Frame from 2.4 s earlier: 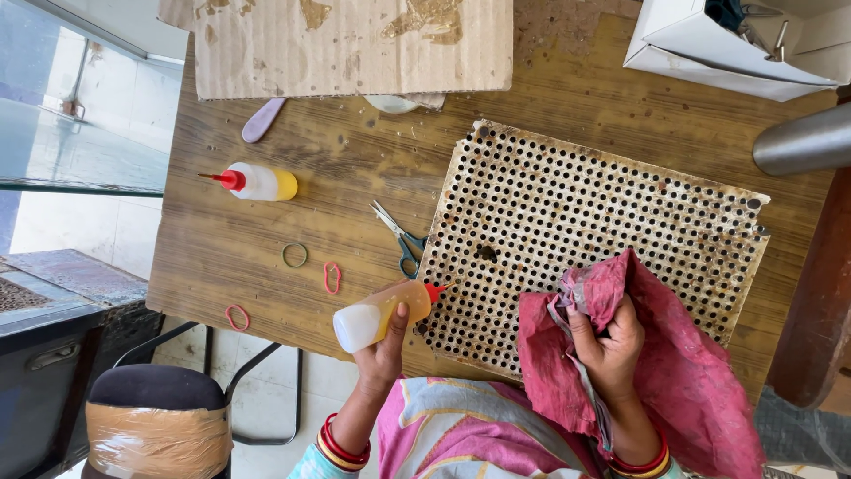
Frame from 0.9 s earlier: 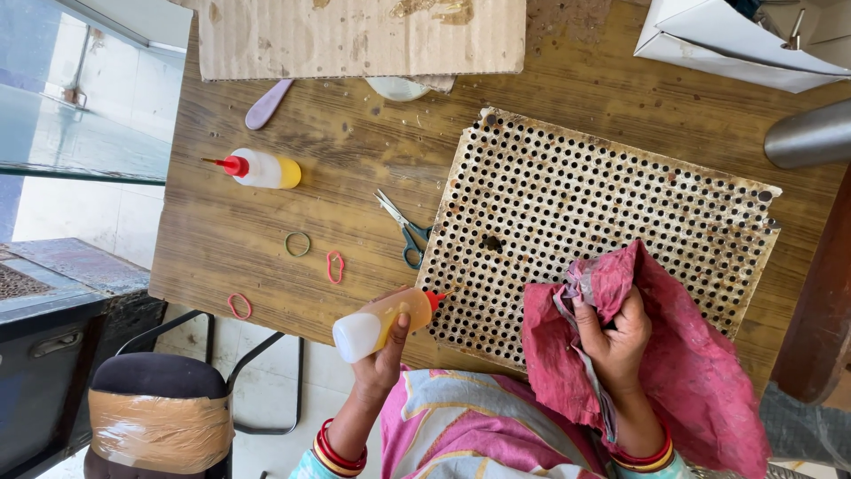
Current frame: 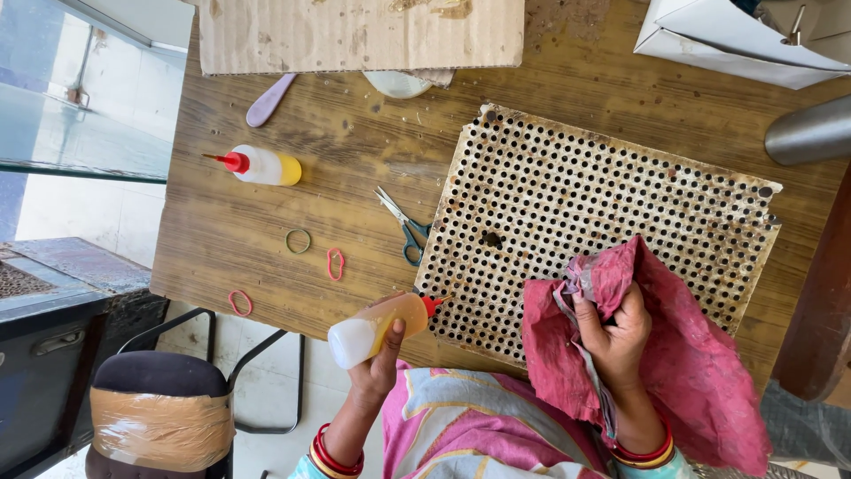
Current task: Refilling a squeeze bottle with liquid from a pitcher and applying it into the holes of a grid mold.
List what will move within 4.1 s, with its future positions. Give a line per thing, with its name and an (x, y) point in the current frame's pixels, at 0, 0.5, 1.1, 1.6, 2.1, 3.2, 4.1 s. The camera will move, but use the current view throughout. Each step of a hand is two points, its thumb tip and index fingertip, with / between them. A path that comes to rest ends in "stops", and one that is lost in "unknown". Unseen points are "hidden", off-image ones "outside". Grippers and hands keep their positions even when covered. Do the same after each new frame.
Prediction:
squeeze bottle with red nozzle: (380, 330) (380, 336) (382, 337) (379, 346) (377, 350) (372, 361) (350, 308)
pink cloth rag: (644, 342) (643, 342) (643, 343) (646, 342) (645, 341) (643, 338) (635, 318)
left hand: (401, 322)/(396, 299) (402, 329)/(394, 304) (403, 330)/(396, 306) (400, 339)/(393, 314) (403, 341)/(395, 317) (400, 353)/(393, 329) (365, 304)/(367, 290)

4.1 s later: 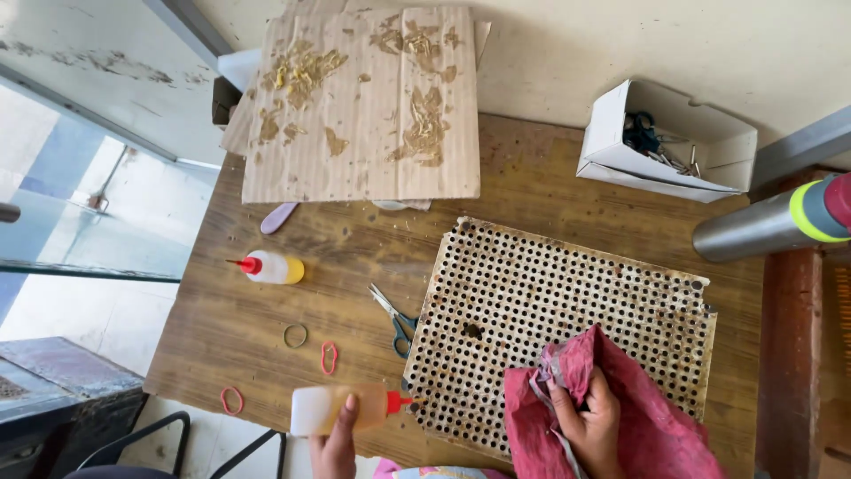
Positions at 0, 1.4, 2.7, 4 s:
squeeze bottle with red nozzle: (343, 408) (407, 270) (402, 288) (397, 306)
left hand: (357, 404)/(360, 389) (416, 259)/(414, 257) (409, 278)/(401, 271) (402, 295)/(401, 289)

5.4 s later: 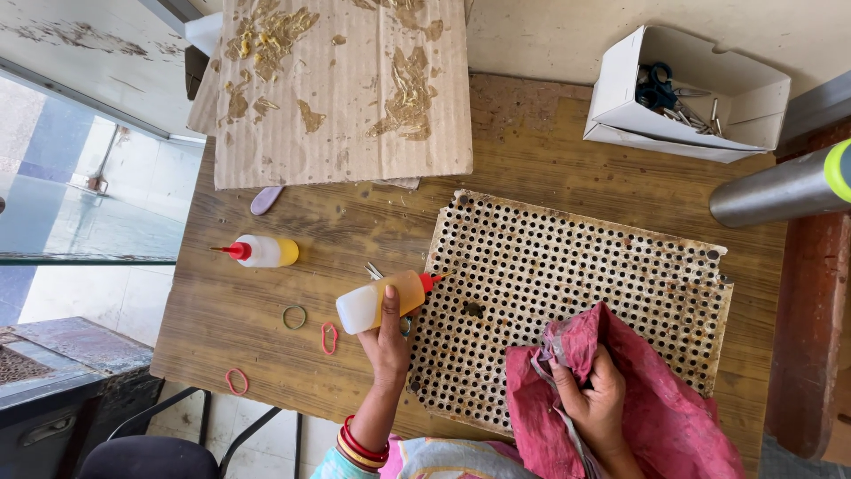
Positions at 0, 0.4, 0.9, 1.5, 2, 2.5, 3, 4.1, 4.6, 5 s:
squeeze bottle with red nozzle: (383, 301) (383, 306) (379, 310) (378, 317) (377, 321) (375, 325) (372, 337) (372, 345) (370, 354) (369, 358)
left hand: (387, 291)/(395, 285) (391, 294)/(395, 290) (385, 300)/(390, 295) (383, 307)/(385, 300) (385, 310)/(385, 303) (380, 315)/(383, 309) (378, 329)/(357, 316) (379, 337)/(379, 329) (374, 346)/(375, 336) (377, 349)/(378, 340)

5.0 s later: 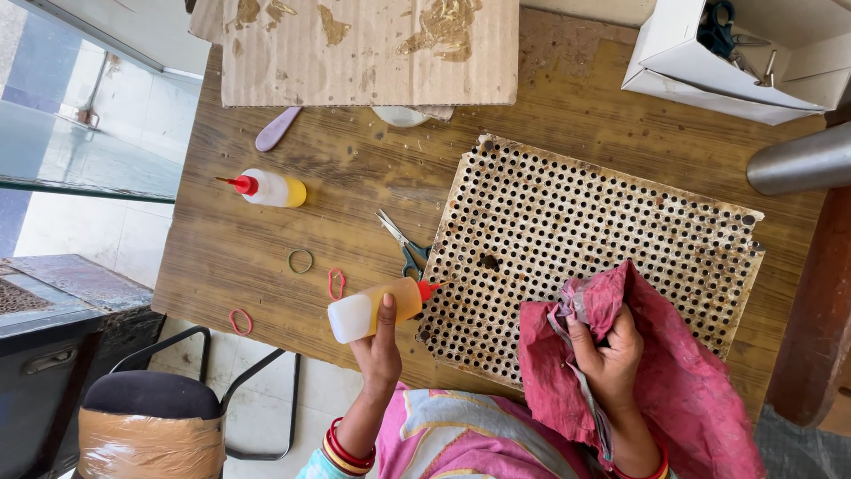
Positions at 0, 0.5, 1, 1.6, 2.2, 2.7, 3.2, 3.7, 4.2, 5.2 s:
squeeze bottle with red nozzle: (378, 309) (375, 314) (388, 342) (393, 346) (376, 319) (374, 320) (373, 327) (375, 329) (370, 337) (367, 344)
pink cloth rag: (633, 365) (632, 364) (614, 383) (592, 367) (592, 358) stops
left hand: (386, 299)/(386, 291) (379, 305)/(382, 295) (395, 337)/(402, 325) (399, 337)/(416, 332) (389, 312)/(387, 303) (387, 312)/(386, 302) (387, 318)/(385, 306) (387, 320)/(386, 308) (384, 326)/(385, 314) (382, 335)/(381, 322)
right hand: (574, 315)/(585, 304) (572, 315)/(583, 303) (569, 375)/(571, 357) (528, 369)/(527, 358) (526, 343)/(530, 328) stops

